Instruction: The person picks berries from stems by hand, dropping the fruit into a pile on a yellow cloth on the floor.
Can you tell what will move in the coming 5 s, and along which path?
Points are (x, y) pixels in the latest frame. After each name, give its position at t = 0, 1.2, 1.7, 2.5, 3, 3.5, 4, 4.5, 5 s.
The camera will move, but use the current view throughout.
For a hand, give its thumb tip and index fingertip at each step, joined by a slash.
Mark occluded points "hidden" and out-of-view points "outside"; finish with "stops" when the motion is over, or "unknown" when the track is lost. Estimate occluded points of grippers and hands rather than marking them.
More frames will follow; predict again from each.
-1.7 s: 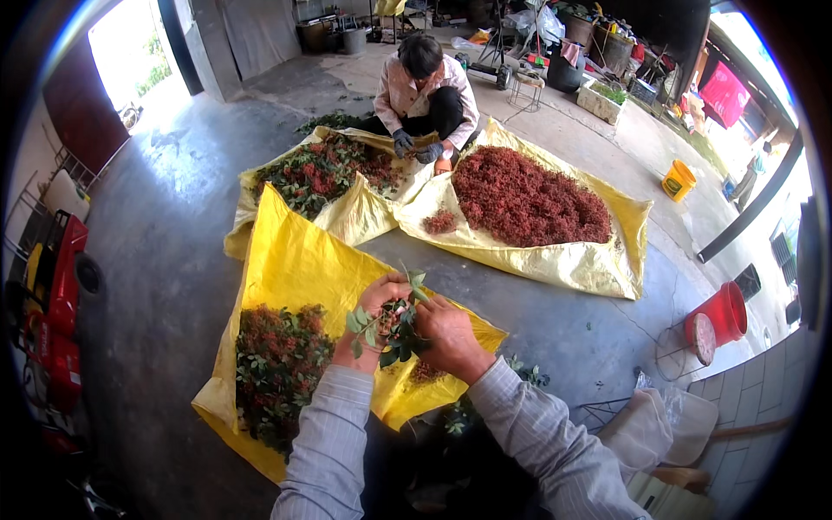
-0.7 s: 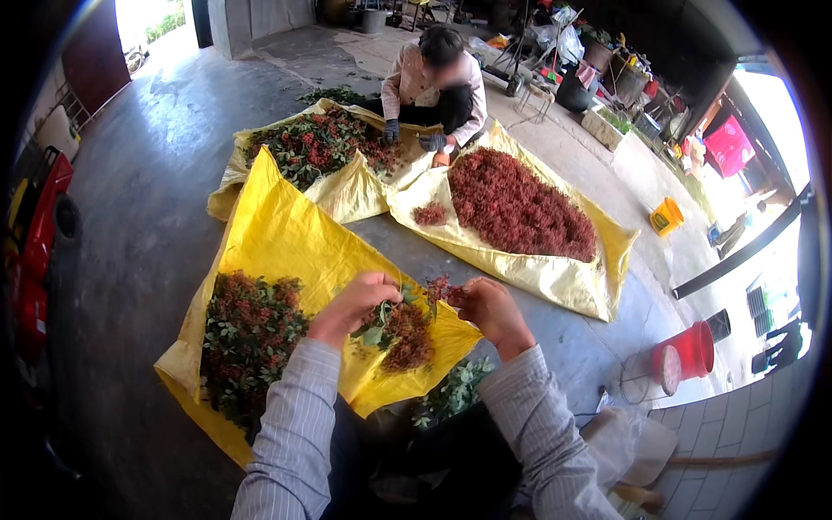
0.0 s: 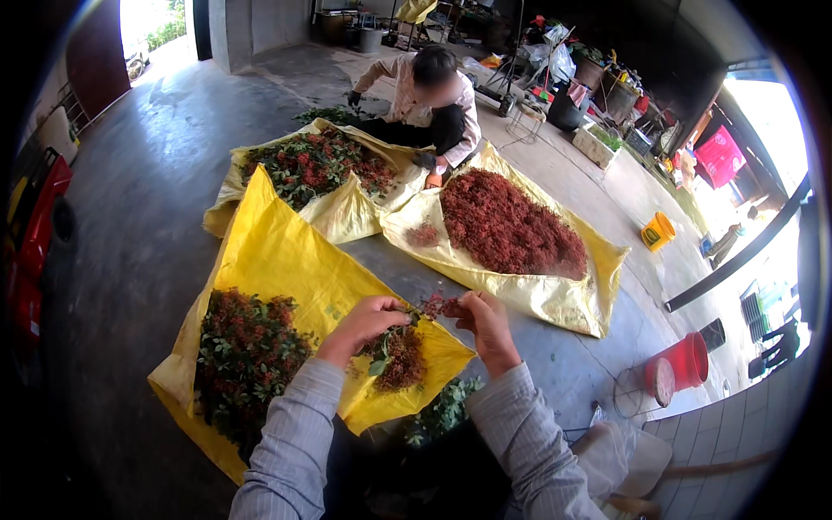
leafy berry sprig: (387, 338) (395, 343) (389, 348) (391, 314) (390, 302) (400, 305) (405, 327) (395, 320) (397, 319)
left hand: (408, 320)/(405, 315) (407, 336)/(405, 329) (406, 338)/(407, 333) (389, 288)/(392, 286) (391, 287)/(392, 284) (380, 277)/(374, 280) (414, 317)/(418, 308) (404, 296)/(404, 294) (402, 296)/(399, 297)
right hand: (465, 298)/(459, 301) (430, 327)/(428, 320) (427, 338)/(428, 333) (408, 328)/(408, 318) (398, 318)/(408, 299) (424, 312)/(419, 308) (417, 330)/(421, 321) (418, 322)/(417, 316) (422, 319)/(420, 319)

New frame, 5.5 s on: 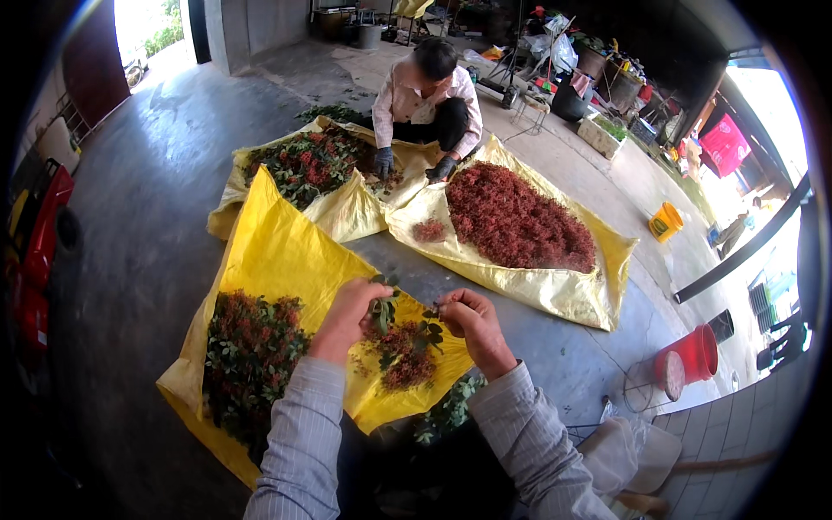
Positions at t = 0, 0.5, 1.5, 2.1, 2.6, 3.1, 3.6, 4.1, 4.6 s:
leafy berry sprig: (386, 309) (421, 323) (415, 311) (397, 313) hidden hidden hidden hidden hidden
small green leaf sprig: hidden hidden hidden hidden (392, 359) (392, 359) (387, 364) (388, 351) (394, 340)
left hand: (392, 289)/(388, 293) (428, 309)/(430, 307) (408, 309)/(408, 299) (402, 320)/(399, 313) (416, 331)/(417, 326) (385, 362)/(376, 367) (378, 359)/(375, 361) (371, 350)/(373, 349) (370, 333)/(374, 332)
right hand: (446, 308)/(444, 308) (450, 300)/(448, 299) (437, 320)/(438, 321) (462, 315)/(467, 307) (484, 319)/(487, 315) (454, 365)/(464, 361) (403, 418)/(408, 409) (380, 411)/(390, 402) (428, 342)/(428, 327)

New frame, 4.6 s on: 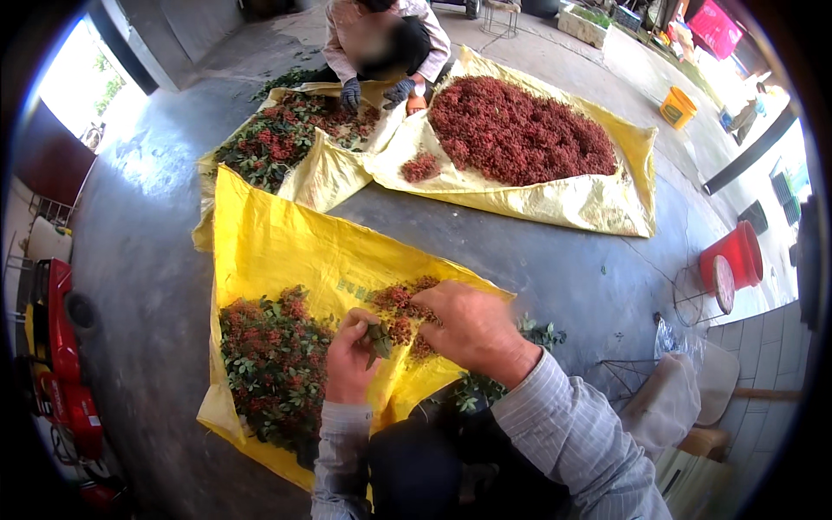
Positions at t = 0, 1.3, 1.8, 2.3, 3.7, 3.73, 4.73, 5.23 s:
leafy berry sprig: hidden hidden hidden hidden hidden hidden (294, 393) (272, 354)
left hand: (361, 322)/(366, 319) (466, 384)/(470, 377) (496, 399)/(502, 392) (484, 391)/(484, 386) (346, 384)/(338, 373) (346, 382)/(340, 370) (279, 394)/(279, 388) (261, 364)/(261, 352)
right hand: (427, 324)/(424, 303) (469, 280)/(473, 268) (479, 277)/(484, 266) (481, 267)/(486, 253) (414, 291)/(420, 280) (414, 291)/(421, 280) (393, 317)/(406, 312) (345, 355)/(345, 338)

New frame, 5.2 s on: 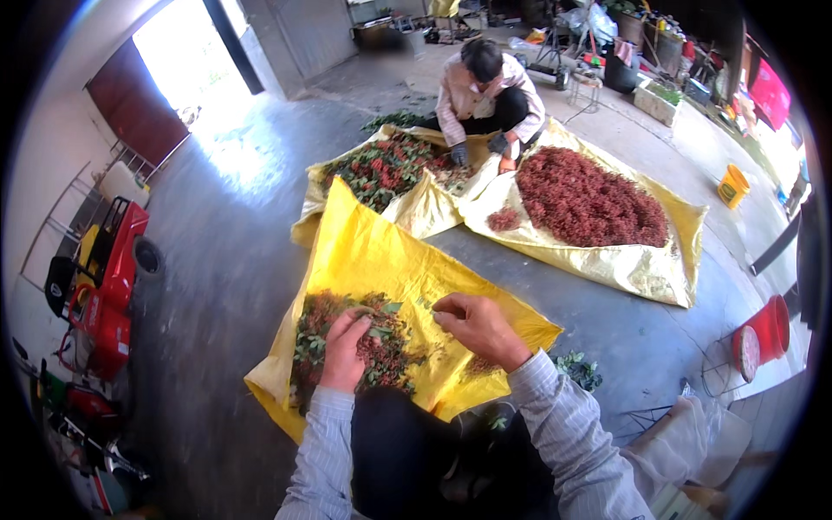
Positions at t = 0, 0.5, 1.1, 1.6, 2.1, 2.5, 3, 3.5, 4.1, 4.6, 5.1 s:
leafy berry sprig: (374, 316) (445, 299) (452, 302) (437, 295) (456, 292) (454, 289) (456, 292) (464, 285) (467, 297) (470, 302) (457, 293)
left hand: (363, 321)/(366, 313) (431, 290)/(432, 282) (441, 288)/(442, 280) (427, 280)/(427, 271) (446, 285)/(442, 277) (443, 283)/(439, 277) (445, 283)/(439, 276) (449, 282)/(443, 274) (457, 287)/(453, 279) (459, 300)/(460, 291) (446, 290)/(447, 282)
right hand: (439, 318)/(439, 311) (464, 298)/(462, 294) (484, 290)/(476, 291) (504, 280)/(508, 275) (469, 307)/(472, 300) (470, 311)/(473, 302) (468, 317)/(477, 305) (485, 306)/(488, 301) (491, 306)/(499, 300) (488, 307)/(496, 300) (509, 302)/(516, 295)

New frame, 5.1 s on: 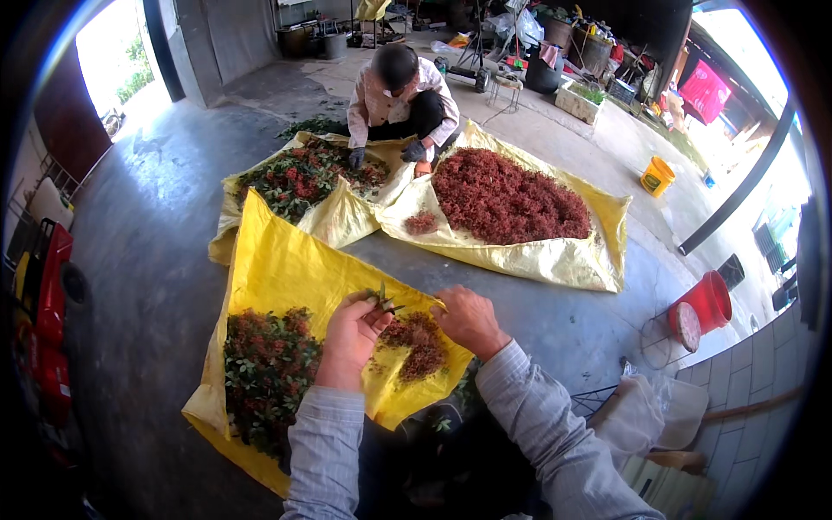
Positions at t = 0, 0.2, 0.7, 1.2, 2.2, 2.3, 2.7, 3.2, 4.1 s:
leafy berry sprig: (382, 303) (398, 300) (409, 307) (398, 306) (423, 317) (425, 317) (403, 317) (457, 336) hidden
left hand: (371, 301)/(371, 293) (379, 302)/(377, 295) (401, 307)/(399, 300) (397, 305)/(394, 298) (417, 312)/(412, 306) (420, 313)/(415, 306) (405, 313)/(400, 307) (462, 339)/(463, 334) (337, 423)/(338, 420)
right hand: (437, 308)/(443, 300) (430, 296)/(432, 294) (422, 302)/(422, 296) (431, 296)/(431, 296) (437, 291)/(434, 293) (438, 289)/(434, 292) (471, 270)/(467, 274) (467, 304)/(470, 302) (446, 301)/(451, 297)

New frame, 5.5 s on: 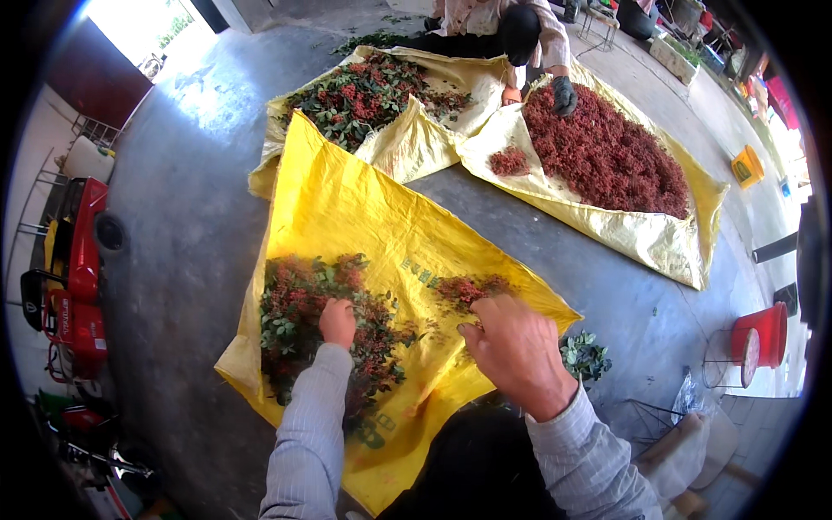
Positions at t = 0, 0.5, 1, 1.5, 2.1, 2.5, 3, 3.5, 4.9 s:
leafy berry sprig: (341, 300) (312, 322) (424, 318) (473, 298) (486, 305) (483, 313) (488, 309) (496, 312) (481, 288)
left hand: (348, 307)/(348, 306) (299, 322)/(300, 316) (394, 301)/(401, 292) (448, 277)/(456, 268) (468, 287)/(471, 279) (469, 302)/(466, 293) (480, 302)/(478, 291) (499, 320)/(499, 308) (465, 274)/(472, 265)
right hand: (471, 330)/(488, 324) (450, 342)/(460, 330) (473, 319)/(466, 304) (510, 305)/(508, 299) (528, 297)/(523, 296) (507, 320)/(510, 311) (506, 313)/(521, 303) (505, 323)/(513, 322) (532, 321)/(525, 305)

